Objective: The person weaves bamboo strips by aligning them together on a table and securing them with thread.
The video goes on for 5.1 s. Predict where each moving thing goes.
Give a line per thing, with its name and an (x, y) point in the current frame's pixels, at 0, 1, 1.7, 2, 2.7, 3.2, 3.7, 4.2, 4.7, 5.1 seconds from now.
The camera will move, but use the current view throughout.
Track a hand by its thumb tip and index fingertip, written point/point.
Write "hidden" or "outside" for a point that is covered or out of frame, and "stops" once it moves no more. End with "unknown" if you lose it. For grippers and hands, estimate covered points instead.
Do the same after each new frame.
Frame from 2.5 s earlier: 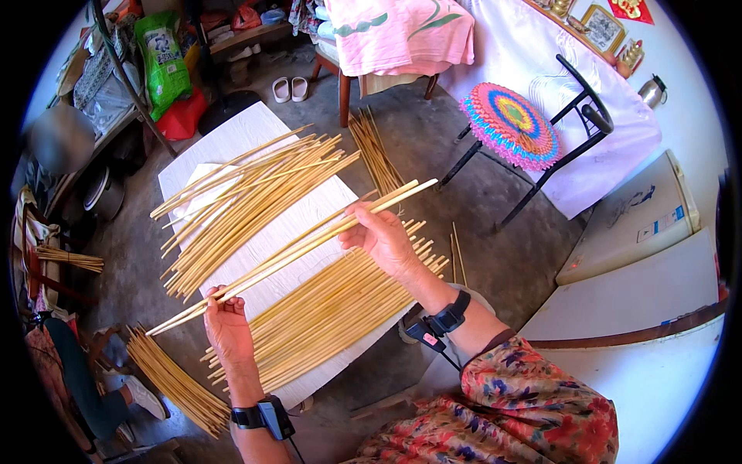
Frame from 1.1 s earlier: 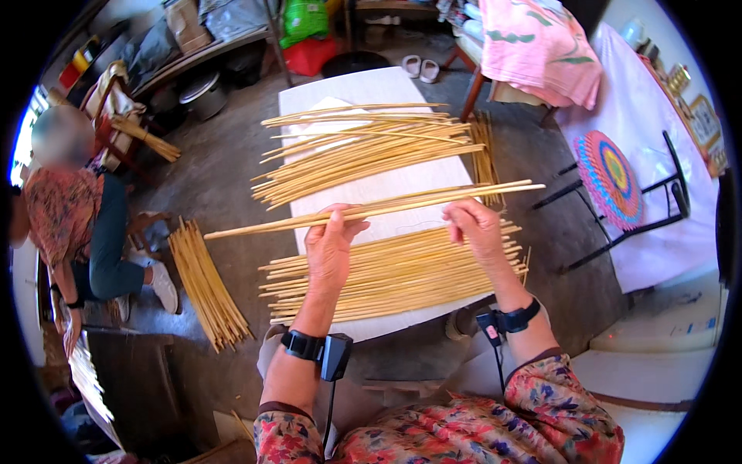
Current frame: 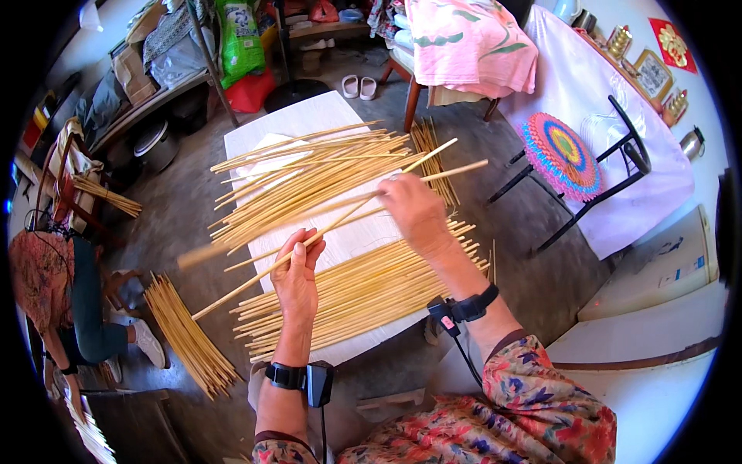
pair of bamboo strips: (327, 229) (361, 219) (333, 239) (327, 241) (355, 233) (349, 235) (342, 237) (318, 247) (334, 239) (323, 252)
left hand: (299, 244)/(303, 230) (287, 249)/(290, 243) (285, 252)/(292, 245) (282, 253)/(288, 245) (248, 261)/(258, 257) (239, 267)/(249, 265) (235, 268)/(244, 267) (256, 258)/(268, 256) (233, 262)/(244, 258) (303, 260)/(307, 248)
right hand: (385, 197)/(389, 189) (406, 201)/(393, 197) (405, 214)/(394, 212) (417, 204)/(404, 209) (438, 201)/(421, 200) (440, 201)/(424, 196) (435, 201)/(420, 197) (447, 203)/(438, 203) (450, 199)/(441, 200) (435, 207)/(426, 211)

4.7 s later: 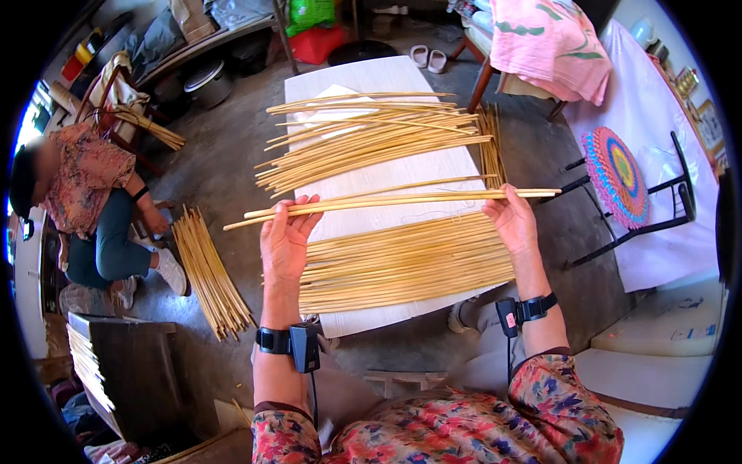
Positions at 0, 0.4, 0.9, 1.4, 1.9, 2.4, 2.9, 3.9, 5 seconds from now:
pair of bamboo strips: (392, 201) (378, 212) (381, 205) (392, 209) (412, 208) (390, 210) (390, 219) (416, 220) (400, 224)
left hand: (280, 205)/(293, 202) (357, 215)/(364, 204) (359, 206)/(365, 199) (357, 207)/(361, 204) (355, 209)/(362, 206) (367, 211)/(371, 207) (375, 216)/(380, 212) (399, 248)/(402, 255) (410, 266)/(405, 254)
right hand: (512, 189)/(504, 187) (496, 193)/(487, 195) (501, 188)/(491, 188) (457, 198)/(449, 196) (461, 198)/(450, 196) (441, 221)/(436, 228) (419, 228)/(412, 208) (417, 223)/(410, 211) (399, 229)/(394, 220)

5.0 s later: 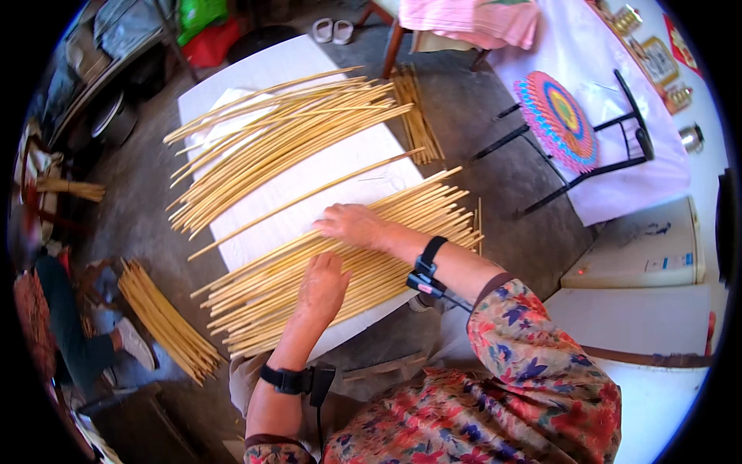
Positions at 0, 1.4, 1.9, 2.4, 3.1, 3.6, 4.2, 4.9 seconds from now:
pair of bamboo strips: (327, 231) (309, 236) (310, 234) (309, 234) (317, 245) (317, 233) stops
left hand: (349, 275)/(341, 262) (334, 262)/(330, 256) (303, 239)/(304, 231) (309, 234)/(305, 235) (318, 243)/(315, 256) (316, 247)/(317, 245) (333, 261)/(329, 262) (319, 260)/(317, 261)
right hand: (328, 235)/(320, 227) (327, 237)/(316, 228) (326, 234)/(314, 225) (322, 235)/(310, 223) (349, 239)/(334, 228) (340, 232)/(333, 224) stops

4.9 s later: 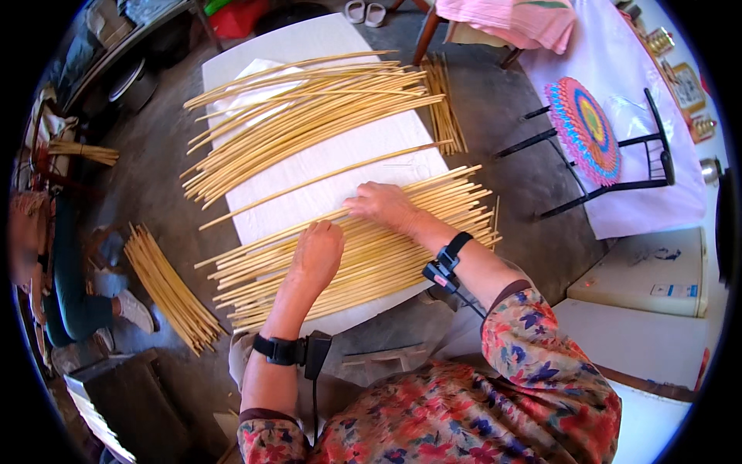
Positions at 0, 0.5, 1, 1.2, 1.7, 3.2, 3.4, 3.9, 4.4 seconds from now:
pair of bamboo strips: (336, 213) (334, 215) (339, 216) (348, 228) (363, 273) (328, 201) (318, 197) (334, 192) (321, 190)
needle with white thread: (395, 166) (395, 166) (395, 166) (395, 166) (395, 166) (397, 167) (389, 173) (346, 210) (338, 205)
left hand: (337, 240)/(334, 241) (317, 228)/(314, 232) (333, 218)/(329, 220) (339, 234)/(342, 246) (346, 290)/(350, 304) (322, 204)/(328, 219) (317, 199)/(325, 213) (329, 199)/(339, 212) (316, 194)/(326, 208)
right hand: (355, 215)/(351, 206) (357, 212)/(352, 204) (358, 219)/(352, 209) (364, 234)/(358, 223) (367, 279)/(353, 274) (401, 174)/(403, 172) (391, 176)/(392, 174) (357, 213)/(355, 204) (354, 216)/(338, 198)

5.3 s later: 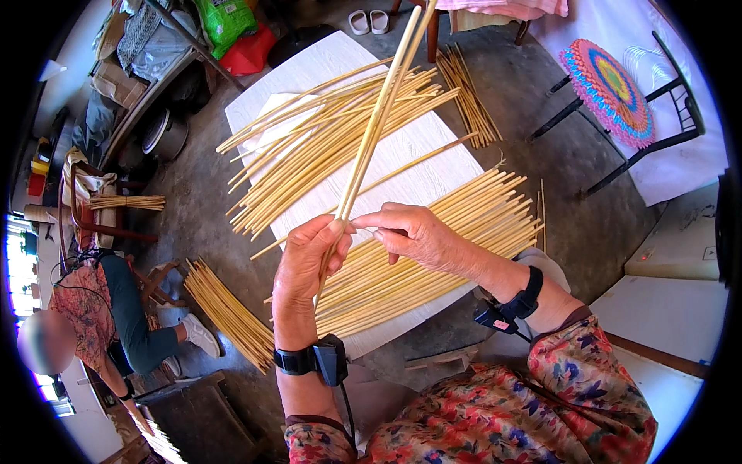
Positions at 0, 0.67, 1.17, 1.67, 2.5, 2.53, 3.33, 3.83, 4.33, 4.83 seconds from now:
pair of bamboo strips: (343, 216) (354, 222) (354, 221) (361, 220) (366, 224) (367, 224) (374, 226) (378, 223) (381, 222) (370, 220)
needle with white thread: (363, 229) (365, 235) (359, 244) (365, 241) (363, 242) (363, 243) (366, 241) (368, 238) (356, 230) (345, 224)
left hand: (339, 220)/(353, 229) (351, 225)/(363, 235) (351, 225)/(364, 235) (355, 226)/(369, 237) (361, 231)/(375, 240) (362, 231)/(376, 241) (369, 239)/(373, 241) (370, 235)/(373, 244) (374, 236)/(376, 239) (363, 227)/(361, 229)
right hand: (382, 235)/(357, 225) (382, 239)/(367, 226) (390, 242)/(381, 234) (394, 240)/(386, 235) (391, 239)/(388, 234) (391, 239)/(388, 235) (393, 236)/(389, 230) (391, 233)/(386, 233) (381, 225)/(379, 231) (375, 218)/(378, 213)

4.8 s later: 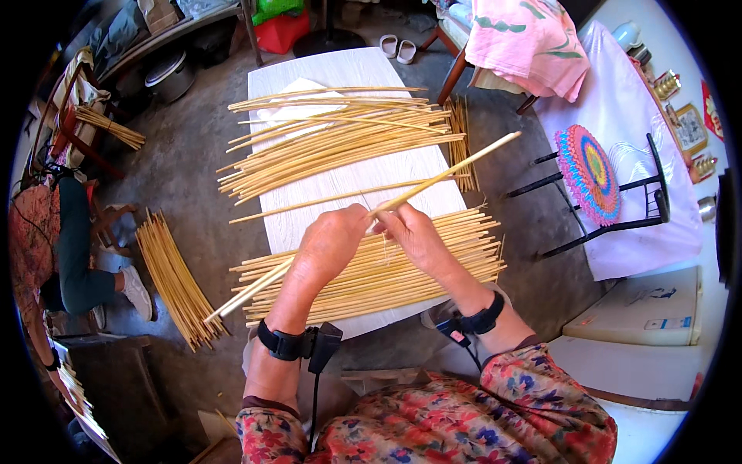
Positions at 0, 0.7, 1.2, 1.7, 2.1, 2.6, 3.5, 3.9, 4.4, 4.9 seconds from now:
pair of bamboo strips: (372, 216) (345, 215) (337, 229) (342, 224) (343, 224) (345, 228) (354, 224) stops
needle with white thread: (369, 206) (362, 198) (452, 106) (367, 212) (377, 182) (386, 135) (370, 140) (364, 139) (365, 138) (444, 168)
left hand: (367, 219)/(361, 222) (361, 212)/(353, 216) (358, 223)/(349, 227) (363, 223)/(353, 227) (362, 222)/(354, 227) (357, 225)/(349, 229) (358, 238)/(362, 216) (379, 252)/(370, 224) stops
right hand: (381, 214)/(380, 212) (365, 194)/(370, 194) (466, 56)/(456, 59) (371, 217)/(364, 210) (376, 178)/(381, 175) (391, 120)/(397, 121) (375, 123)/(380, 125) (368, 121)/(371, 124) (368, 121)/(373, 121) (453, 166)/(453, 169)

